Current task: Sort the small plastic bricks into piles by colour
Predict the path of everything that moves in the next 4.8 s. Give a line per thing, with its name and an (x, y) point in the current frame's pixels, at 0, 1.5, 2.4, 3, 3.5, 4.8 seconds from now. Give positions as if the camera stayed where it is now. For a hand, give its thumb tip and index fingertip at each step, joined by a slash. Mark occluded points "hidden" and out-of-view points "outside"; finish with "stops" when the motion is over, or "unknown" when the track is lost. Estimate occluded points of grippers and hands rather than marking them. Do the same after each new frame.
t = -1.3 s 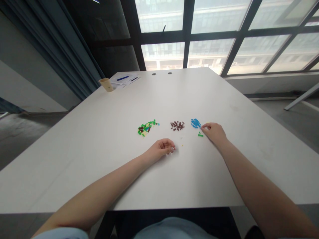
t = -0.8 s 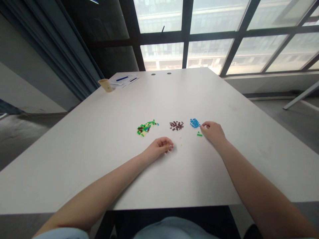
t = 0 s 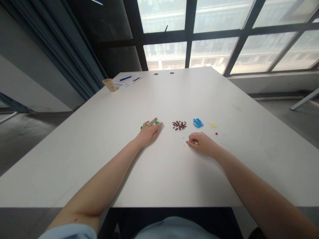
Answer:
small blue brick: hidden hidden hidden hidden (175, 144) (181, 136)
left hand: (157, 131)/(163, 124) (158, 131)/(159, 132) (152, 134)/(154, 135) (149, 131)/(150, 134) (175, 146)/(174, 144) (175, 146)/(174, 141)
right hand: (189, 142)/(196, 145) (189, 140)/(197, 143) (190, 140)/(197, 143) (189, 140)/(197, 143) (188, 141)/(196, 144) (186, 136)/(184, 138)

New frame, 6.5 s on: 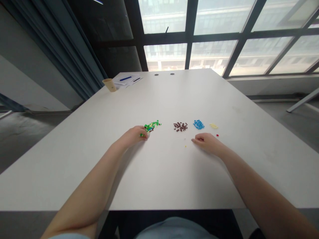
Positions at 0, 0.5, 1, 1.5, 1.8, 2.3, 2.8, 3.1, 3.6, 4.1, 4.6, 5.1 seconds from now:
small pale yellow brick: hidden (169, 139) (176, 146) (177, 147) (179, 147) (179, 147) (218, 127) (216, 128) hidden hidden hidden hidden
left hand: (147, 139)/(148, 141) (169, 138)/(170, 139) (175, 145)/(175, 146) (176, 146)/(177, 148) (179, 148)/(179, 149) (179, 147)/(180, 149) (180, 148)/(180, 149) (180, 149)/(180, 149) (181, 148)/(181, 151) (145, 135)/(147, 136) (148, 135)/(148, 136) (155, 133)/(153, 133)
right hand: (193, 140)/(202, 144) (186, 149)/(197, 151) (185, 149)/(193, 152) (180, 148)/(177, 148) (181, 147)/(179, 148) (181, 148)/(179, 149) (219, 127)/(219, 127) (218, 129)/(218, 128) (219, 127)/(221, 130) (196, 139)/(207, 140) stops

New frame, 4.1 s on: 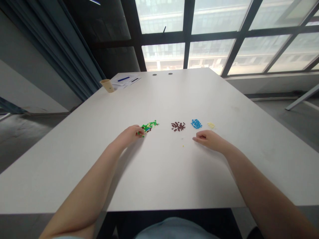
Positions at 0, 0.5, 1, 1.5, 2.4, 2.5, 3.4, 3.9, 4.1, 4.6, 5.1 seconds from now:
small green brick: hidden hidden hidden (174, 149) (176, 148) (185, 140) (202, 138) hidden hidden hidden hidden
long brown brick: hidden hidden hidden (141, 129) (141, 129) (141, 129) (141, 129) (141, 129) (141, 129) (141, 126) (166, 134)
left hand: (143, 136)/(145, 136) (145, 135)/(146, 136) (152, 133)/(151, 133) (175, 150)/(172, 150) (176, 150)/(175, 148) (177, 149)/(175, 147) (169, 141)/(169, 143) (138, 127)/(141, 126) (140, 128)/(141, 128) (140, 126)/(141, 126) (163, 138)/(162, 133)
right hand: (194, 139)/(205, 140) (195, 138)/(205, 139) (194, 138)/(205, 139) (185, 149)/(196, 150) (179, 148)/(178, 149) (187, 140)/(185, 142) (203, 137)/(207, 141) (200, 138)/(207, 142) (200, 138)/(207, 142) (200, 138)/(207, 142) (198, 140)/(204, 144)

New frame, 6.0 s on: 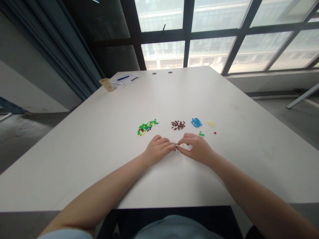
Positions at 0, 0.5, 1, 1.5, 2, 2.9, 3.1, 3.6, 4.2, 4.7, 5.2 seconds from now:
long brown brick: (176, 146) (178, 128) hidden hidden hidden hidden hidden hidden hidden hidden hidden
small green brick: hidden hidden hidden hidden hidden (171, 138) (177, 146) (179, 152) (205, 135) stops
left hand: (174, 150)/(175, 149) (164, 137)/(161, 140) (160, 134)/(157, 138) (136, 123)/(140, 122) (141, 125)/(143, 125) (172, 138)/(169, 132) (178, 148)/(174, 143) (180, 152)/(174, 144) (172, 142)/(168, 134) (162, 131)/(160, 128) (136, 127)/(140, 124)
right hand: (179, 147)/(178, 147) (180, 129)/(180, 130) (170, 125)/(172, 126) (186, 137)/(191, 143) (190, 136)/(200, 141) (191, 137)/(201, 142) (190, 138)/(201, 143) (183, 153)/(178, 148) (205, 136)/(204, 135) (206, 134)/(207, 134) (196, 142)/(202, 148)

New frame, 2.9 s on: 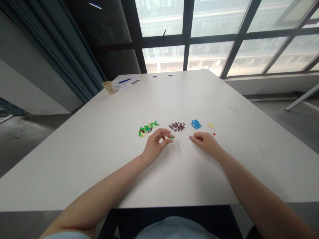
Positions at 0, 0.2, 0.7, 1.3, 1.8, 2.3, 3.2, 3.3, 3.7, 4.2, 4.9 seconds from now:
small green brick: (172, 139) (177, 146) (180, 152) (205, 136) stops
small green brick: hidden hidden hidden hidden hidden hidden (149, 124) (156, 126) (174, 143) (178, 149) (190, 138)
left hand: (173, 139)/(170, 133) (179, 148)/(175, 143) (180, 152)/(175, 144) (173, 142)/(169, 135) (163, 132)/(162, 129) (137, 128)/(141, 126) (149, 124)/(147, 121) (157, 129)/(154, 125) (173, 146)/(170, 137) (178, 150)/(175, 140) (179, 150)/(177, 142)
right hand: (191, 138)/(201, 143) (190, 138)/(200, 143) (184, 153)/(179, 148) (205, 137)/(204, 136) (206, 135)/(207, 135) (196, 143)/(202, 149) (196, 142)/(201, 149) (195, 142)/(201, 149) (194, 144)/(200, 150) (185, 150)/(179, 145) (191, 138)/(189, 139)

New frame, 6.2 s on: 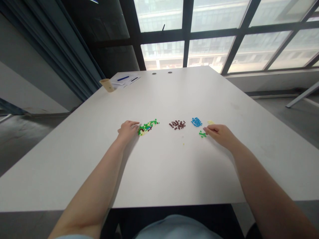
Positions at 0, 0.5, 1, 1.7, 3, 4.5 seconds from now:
small green brick: hidden hidden hidden hidden (181, 142) (204, 130)
left hand: (136, 125)/(139, 124) (140, 127)/(141, 129) (140, 128)/(141, 130) (143, 122)/(144, 123) (180, 143)/(178, 141) (192, 163)/(192, 161)
right hand: (204, 129)/(213, 136) (201, 131)/(211, 138) (201, 131)/(209, 138) (200, 131)/(207, 139) (187, 158)/(189, 159) (206, 130)/(202, 129)

